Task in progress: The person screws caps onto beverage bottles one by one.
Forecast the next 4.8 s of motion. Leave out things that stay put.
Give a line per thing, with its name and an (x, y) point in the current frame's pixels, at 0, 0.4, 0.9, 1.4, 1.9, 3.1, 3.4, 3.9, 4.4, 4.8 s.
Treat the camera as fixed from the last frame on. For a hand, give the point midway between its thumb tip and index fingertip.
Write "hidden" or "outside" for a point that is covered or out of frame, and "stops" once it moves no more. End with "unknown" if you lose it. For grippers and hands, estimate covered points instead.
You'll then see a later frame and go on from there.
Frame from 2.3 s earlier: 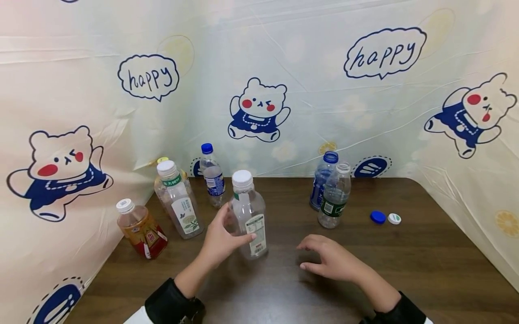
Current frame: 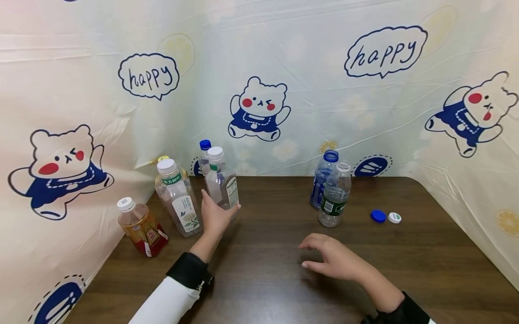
clear water bottle with dark green label: (335, 195) (335, 195) (335, 195) (336, 195) (336, 194) (320, 202) (303, 206) (284, 220) (265, 231) (263, 239)
left hand: (218, 197) (246, 223) (304, 206) (329, 195) (331, 192) (319, 202) (302, 205) (282, 221) (263, 233) (260, 240)
right hand: (300, 259) (305, 262) (314, 271) (329, 269) (332, 267) (335, 268) stops

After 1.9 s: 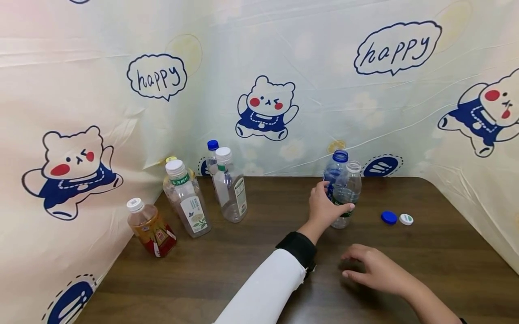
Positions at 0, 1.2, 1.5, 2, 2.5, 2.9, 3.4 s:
clear water bottle with dark green label: (346, 195) (330, 204) (312, 207) (293, 222) (274, 233) (272, 241) (276, 244)
left hand: (340, 193) (329, 203) (310, 206) (291, 222) (271, 235) (268, 241) (272, 245)
right hand: (341, 270) (345, 271) (345, 270) (346, 271) (345, 271) (347, 272) (357, 257)

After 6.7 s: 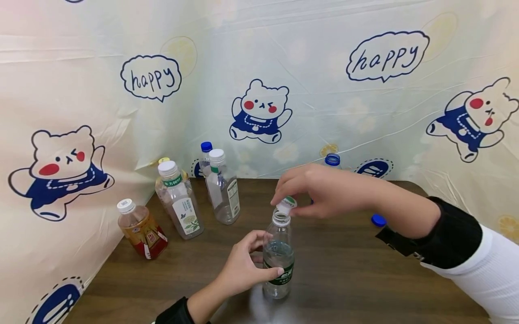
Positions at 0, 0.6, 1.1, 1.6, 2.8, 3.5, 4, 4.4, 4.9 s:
white bottle cap with green logo: (286, 205) (283, 212) (284, 212) (287, 217) (282, 216) (284, 215) (283, 214) (284, 213) (276, 212)
right hand: (281, 212) (277, 220) (277, 219) (284, 222) (278, 220) (277, 220) (277, 219) (279, 220) (297, 227)

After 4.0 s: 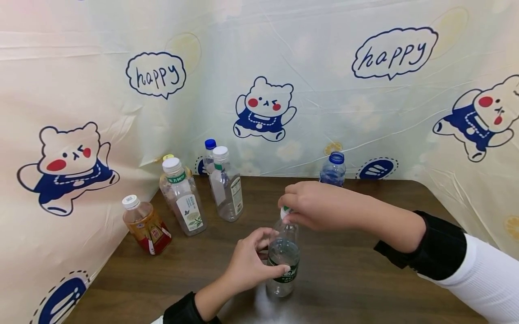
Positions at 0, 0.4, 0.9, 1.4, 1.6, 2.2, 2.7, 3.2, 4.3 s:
clear water bottle with dark green label: (283, 255) (281, 253) (275, 250) (273, 251) (270, 249) (238, 231) (211, 218) stops
white bottle cap with green logo: (287, 212) (288, 211) (279, 210) (275, 211) (270, 210) (232, 195) (200, 184) stops
left hand: (282, 251) (280, 250) (274, 248) (271, 249) (267, 248) (233, 232) (206, 218) (204, 215) (238, 247)
right hand: (281, 217) (282, 218) (300, 225) (299, 243) (298, 249) (300, 253) (301, 255) (300, 256) (307, 260)

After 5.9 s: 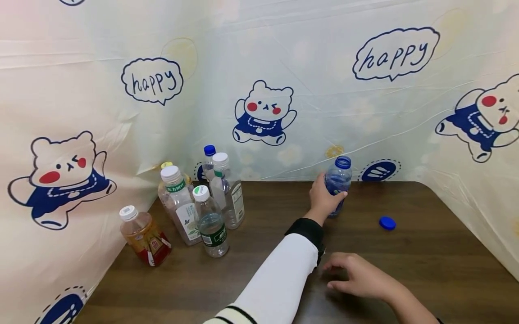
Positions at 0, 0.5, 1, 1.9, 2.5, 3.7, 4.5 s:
blue wide-mouth bottle: (337, 186) (337, 189) (340, 199) (310, 232) (300, 253) (291, 265) hidden
left hand: (336, 182) (337, 185) (338, 193) (307, 226) (294, 249) (283, 257) unknown
right hand: (325, 282) (326, 281) (329, 283) (330, 286) (337, 290) (386, 220) (382, 221)

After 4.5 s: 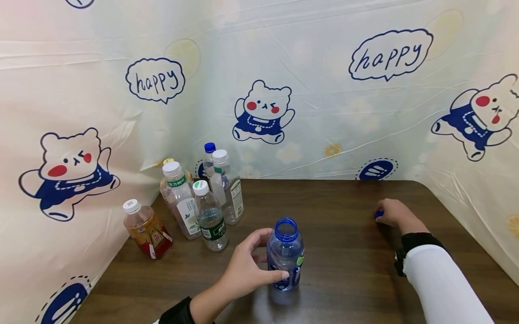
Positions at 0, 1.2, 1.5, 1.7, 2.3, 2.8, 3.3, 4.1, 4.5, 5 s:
wide blue bottle cap: (380, 214) (301, 210) (294, 219) (291, 223) (290, 219) (287, 219) (289, 222) (288, 217) stops
right hand: (378, 219) (294, 219) (287, 229) (284, 233) (279, 229) (274, 225) (285, 234) (282, 223) stops

